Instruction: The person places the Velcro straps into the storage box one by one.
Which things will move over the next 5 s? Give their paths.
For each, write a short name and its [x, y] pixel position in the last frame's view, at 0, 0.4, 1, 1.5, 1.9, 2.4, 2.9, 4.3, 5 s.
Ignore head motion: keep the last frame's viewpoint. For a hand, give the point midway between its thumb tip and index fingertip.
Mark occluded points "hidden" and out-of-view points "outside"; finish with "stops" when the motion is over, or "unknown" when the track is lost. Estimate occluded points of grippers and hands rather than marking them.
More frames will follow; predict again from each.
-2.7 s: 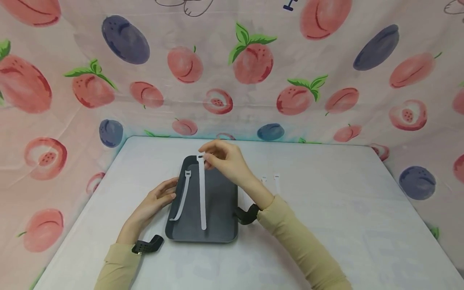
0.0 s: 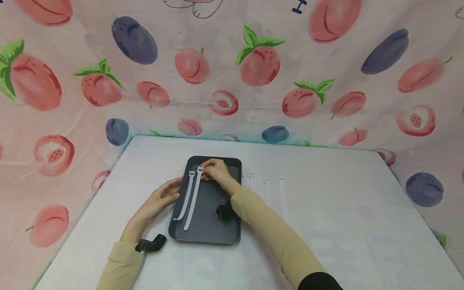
right hand: [202, 168] [202, 170] [203, 171] [203, 171] [206, 172] [207, 177] [209, 179] [246, 183] [267, 177]

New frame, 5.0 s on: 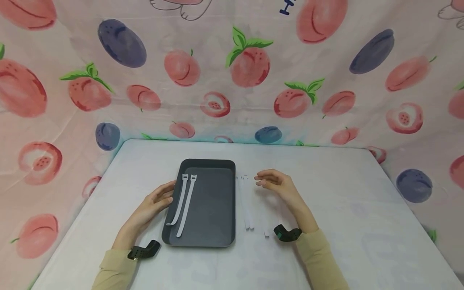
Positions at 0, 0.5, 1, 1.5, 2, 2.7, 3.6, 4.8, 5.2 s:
right hand: [261, 178] [274, 173] [282, 173] [281, 176] [279, 177] [278, 177] [279, 174] [287, 167] [288, 164]

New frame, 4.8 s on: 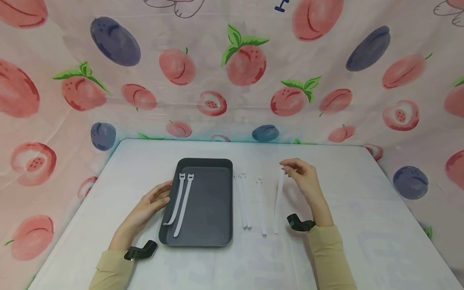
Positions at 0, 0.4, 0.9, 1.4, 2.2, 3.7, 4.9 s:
white Velcro strap: [278, 200] [278, 198] [278, 198] [268, 201] [233, 201] [190, 205] [190, 208]
right hand: [284, 165] [285, 163] [285, 161] [274, 162] [239, 162] [197, 167] [196, 174]

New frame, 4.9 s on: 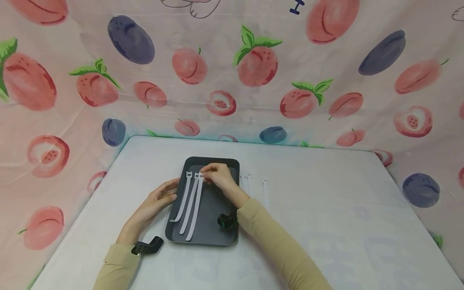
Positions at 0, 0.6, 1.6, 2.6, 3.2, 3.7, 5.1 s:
right hand: [203, 173] [203, 176] [205, 177] [209, 178] [223, 180] [238, 180] [272, 177]

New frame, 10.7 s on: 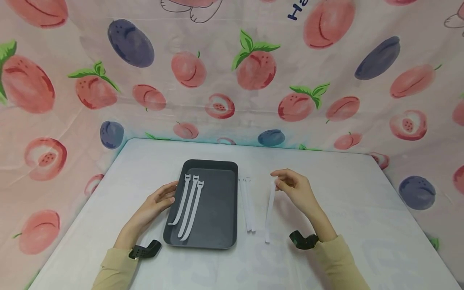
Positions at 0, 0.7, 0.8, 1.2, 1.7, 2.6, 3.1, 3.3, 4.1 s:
white Velcro strap: [270, 209] [268, 204] [266, 203] [255, 202] [241, 201] [218, 192] [212, 189] [211, 188] [205, 194]
right hand: [274, 177] [276, 167] [274, 166] [262, 163] [247, 160] [225, 152] [217, 153] [216, 154] [210, 164]

